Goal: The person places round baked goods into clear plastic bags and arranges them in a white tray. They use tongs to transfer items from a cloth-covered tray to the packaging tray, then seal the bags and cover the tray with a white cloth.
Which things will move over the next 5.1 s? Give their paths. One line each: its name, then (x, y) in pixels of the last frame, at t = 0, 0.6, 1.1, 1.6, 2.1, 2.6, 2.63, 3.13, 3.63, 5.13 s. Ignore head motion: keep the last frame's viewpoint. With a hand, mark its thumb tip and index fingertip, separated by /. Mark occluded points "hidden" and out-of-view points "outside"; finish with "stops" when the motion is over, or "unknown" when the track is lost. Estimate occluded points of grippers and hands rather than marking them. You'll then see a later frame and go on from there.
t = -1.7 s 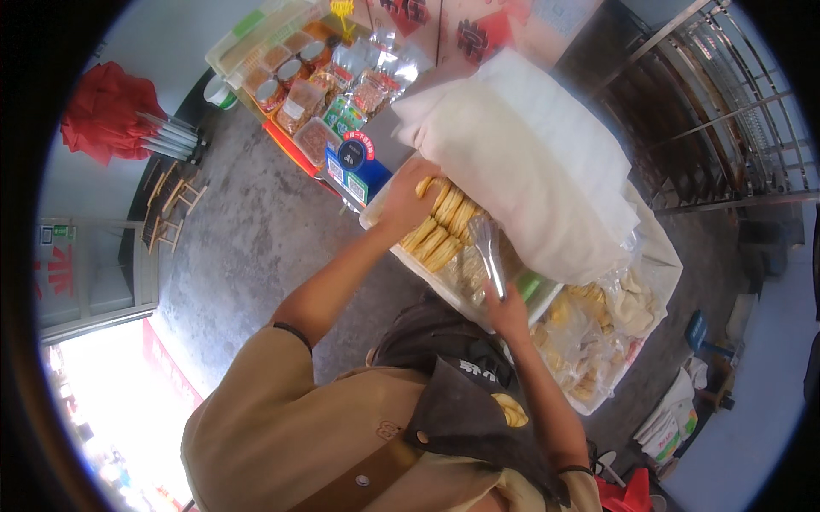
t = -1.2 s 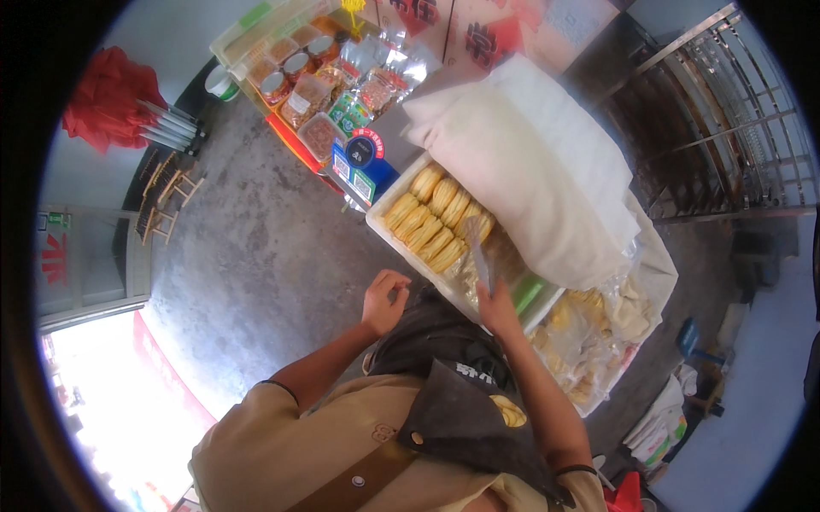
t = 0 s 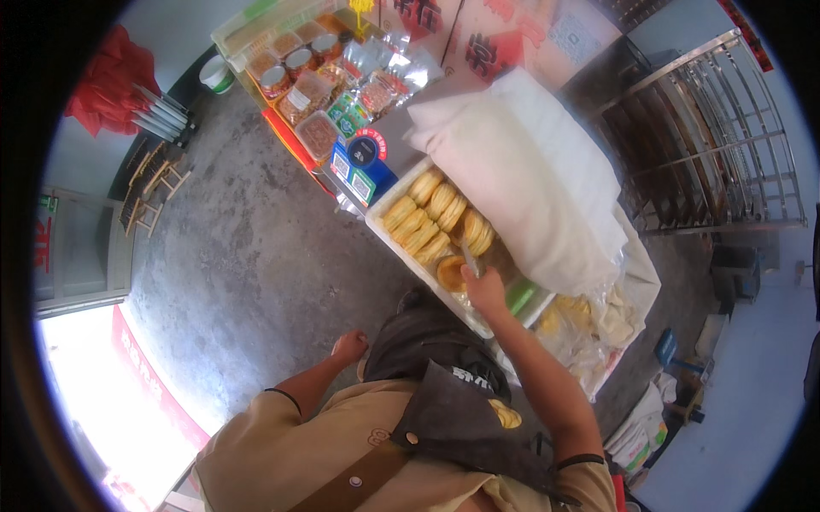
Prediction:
metal tongs: (469, 257) (488, 298) (600, 398) (571, 354) (580, 376) (616, 369) (616, 365) (628, 340) (626, 353) (624, 319)
pair of round golden flatbreads: (477, 233) (491, 264) (627, 376) (586, 339) (597, 363) (636, 355) (637, 353) (635, 325) (623, 352) (615, 366)
clear plastic bag of flatbreads: (573, 334) (573, 334) (573, 334) (557, 340) (601, 354) (640, 340) (640, 339) (634, 324) (635, 346) (604, 356)
left hand: (365, 339)/(365, 336) (397, 325)/(396, 322) (569, 352)/(586, 335) (559, 330)/(565, 329) (629, 347)/(619, 339) (667, 333)/(668, 324) (666, 333)/(668, 323) (656, 331)/(661, 307) (654, 367)/(659, 339) (619, 365)/(606, 344)
right hand: (464, 266)/(485, 270) (497, 343)/(496, 324) (580, 429)/(581, 411) (577, 389)/(571, 373) (585, 409)/(579, 392) (611, 405)/(610, 387) (614, 402)/(614, 384) (631, 364)/(644, 346) (639, 373)/(644, 355) (614, 336)/(621, 333)

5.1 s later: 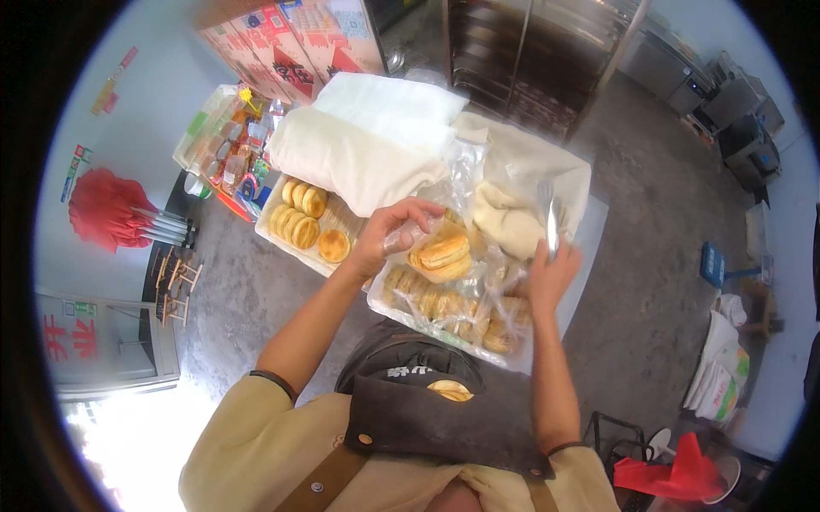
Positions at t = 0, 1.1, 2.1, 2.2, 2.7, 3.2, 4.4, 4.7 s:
metal tongs: (551, 223) (552, 230) (552, 230) (552, 230) (552, 230) (553, 234) (513, 294) (547, 273)
pair of round golden flatbreads: (443, 253) (472, 262) stops
clear plastic bag of flatbreads: (437, 251) (466, 262) (467, 277) (468, 272) (466, 273) (452, 263) (460, 265) (463, 265)
left hand: (413, 242)/(426, 234) (468, 261)/(467, 258) (450, 266)/(437, 248) (457, 266)/(446, 250) (456, 261)/(444, 247) (464, 305)/(477, 268) (461, 263)/(459, 261) (447, 243)/(453, 254)
right hand: (535, 245)/(554, 240) (522, 253)/(519, 259) (483, 277)/(507, 285) (476, 276)/(504, 279) (469, 274)/(504, 266) (540, 263)/(562, 251) (515, 329)/(521, 316) (519, 297)/(536, 281)

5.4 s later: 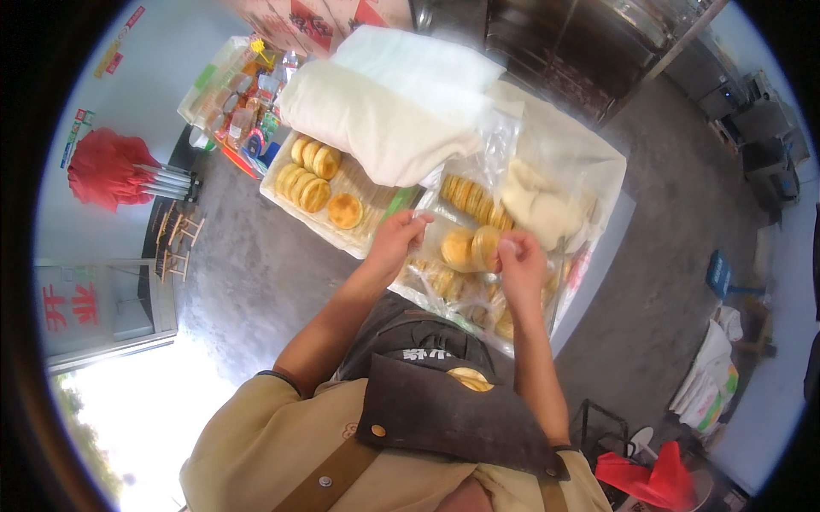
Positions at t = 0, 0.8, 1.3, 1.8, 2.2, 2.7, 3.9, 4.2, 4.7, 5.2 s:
metal tongs: hidden hidden hidden hidden (564, 261) (563, 268) (479, 240) (473, 232) (474, 249) (523, 286)
pair of round golden flatbreads: (479, 248) (455, 245) (469, 238) (478, 242) (493, 252) (494, 254) (470, 241) (472, 243) (481, 241) (499, 250)
clear plastic bag of flatbreads: (464, 247) (451, 245) (467, 238) (470, 241) (482, 247) (480, 247) (462, 243) (464, 240) (467, 235) (480, 242)
left hand: (422, 219)/(429, 219) (420, 226)/(427, 227) (422, 220)/(429, 220) (471, 250)/(491, 228) (448, 225)/(467, 212) (438, 227)/(457, 216) (439, 239)/(458, 219) (443, 234)/(462, 213) (436, 232)/(458, 213) (448, 231)/(469, 211)
right hand: (503, 241)/(502, 236) (483, 245)/(479, 233) (527, 251)/(528, 244) (540, 270)/(539, 265) (547, 285)/(549, 277) (534, 296)/(563, 276) (484, 255)/(504, 262) (478, 250)/(499, 264) (492, 273)/(500, 283) (534, 306)/(533, 326)

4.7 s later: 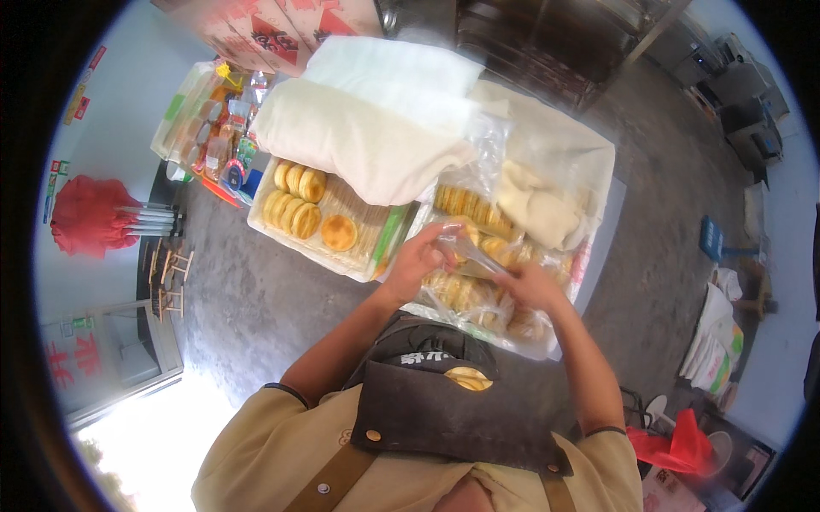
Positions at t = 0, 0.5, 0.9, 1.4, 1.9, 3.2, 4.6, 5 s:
metal tongs: (477, 256) (531, 288) (522, 289) (564, 267) (572, 228) stops
pair of round golden flatbreads: (482, 247) (502, 254) (492, 252) (491, 255) (485, 251) (442, 239) (498, 260) (497, 260)
clear plastic bag of flatbreads: (471, 248) (485, 254) (481, 254) (476, 253) (469, 249) (432, 242) (484, 255) (483, 255)
left hand: (442, 251)/(459, 225) (454, 250)/(469, 222) (442, 251)/(460, 225) (402, 233)/(421, 210) (389, 238)/(409, 218) (360, 235)/(376, 228) (443, 248)/(452, 233) (457, 247)/(446, 225)
right hand: (497, 277)/(506, 286) (543, 305)/(544, 324) (532, 297)/(526, 315) (577, 296)/(576, 297) (505, 263)/(519, 263) (413, 254)/(419, 260) (519, 265)/(528, 255) (521, 272)/(521, 271)

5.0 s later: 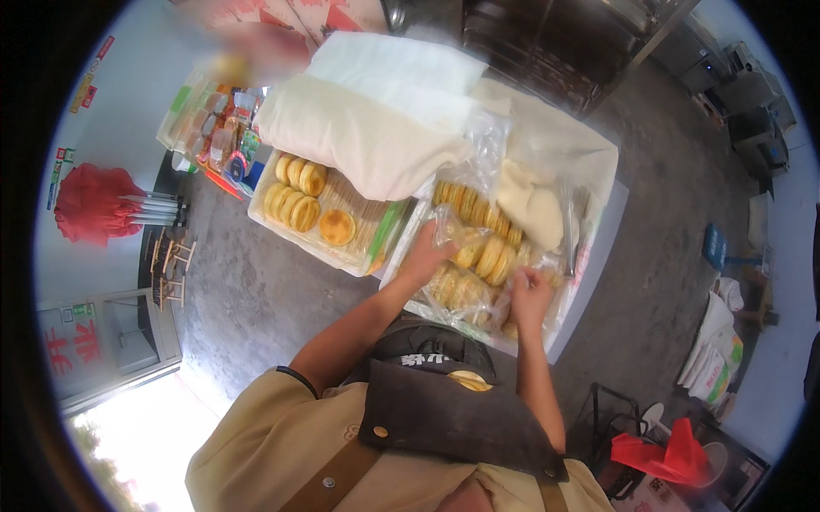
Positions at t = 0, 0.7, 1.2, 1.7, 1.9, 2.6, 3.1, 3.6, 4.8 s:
left hand: (454, 244)/(445, 223) (454, 230)/(442, 231) (447, 228)/(445, 230) (452, 217)/(468, 223) (446, 221)/(456, 223) (450, 238)/(450, 243) (442, 245)/(445, 226) (496, 301)/(507, 259) (492, 251)/(494, 274)
right hand: (519, 273)/(519, 271) (499, 273)/(502, 273) (496, 267)/(495, 276) (498, 256)/(502, 250) (499, 252)/(501, 251) (516, 244)/(516, 250) (516, 252)/(520, 236) (493, 276)/(510, 244) (501, 270)/(501, 260)

